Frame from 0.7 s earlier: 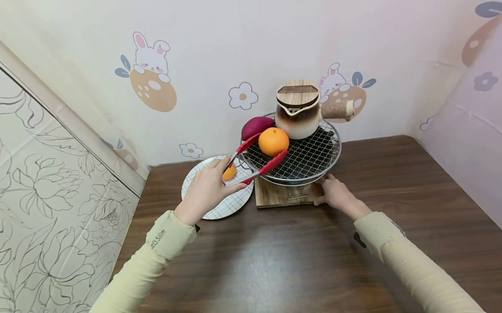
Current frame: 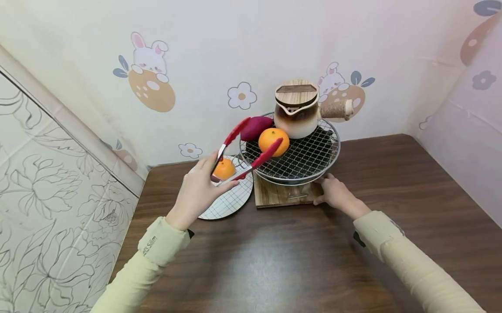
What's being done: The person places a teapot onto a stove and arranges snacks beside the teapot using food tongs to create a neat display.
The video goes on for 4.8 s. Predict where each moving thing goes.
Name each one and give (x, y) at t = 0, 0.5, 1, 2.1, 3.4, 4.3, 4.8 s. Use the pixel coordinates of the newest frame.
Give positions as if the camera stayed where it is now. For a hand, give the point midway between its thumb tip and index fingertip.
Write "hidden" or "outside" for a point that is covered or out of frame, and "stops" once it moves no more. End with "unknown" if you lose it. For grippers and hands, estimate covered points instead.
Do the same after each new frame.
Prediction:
red-tipped metal food tongs: (245, 154) (206, 155) (197, 164) (218, 182) (217, 182) (211, 178) (203, 167)
orange mandarin: (224, 169) (224, 169) (224, 169) (224, 169) (223, 169) (219, 164) (210, 152)
left hand: (237, 166) (205, 168) (197, 181) (216, 189) (217, 189) (211, 185) (204, 177)

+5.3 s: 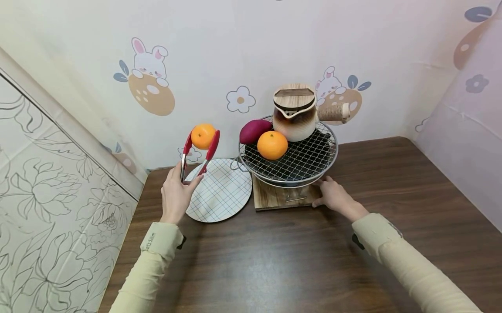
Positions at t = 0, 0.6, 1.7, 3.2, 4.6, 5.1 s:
red-tipped metal food tongs: (198, 158) (208, 149) (257, 154) (286, 165) (289, 170) (290, 167)
orange mandarin: (204, 136) (215, 125) (272, 130) (302, 149) (305, 155) (305, 154)
left hand: (199, 168) (207, 160) (250, 164) (276, 174) (282, 176) (282, 175)

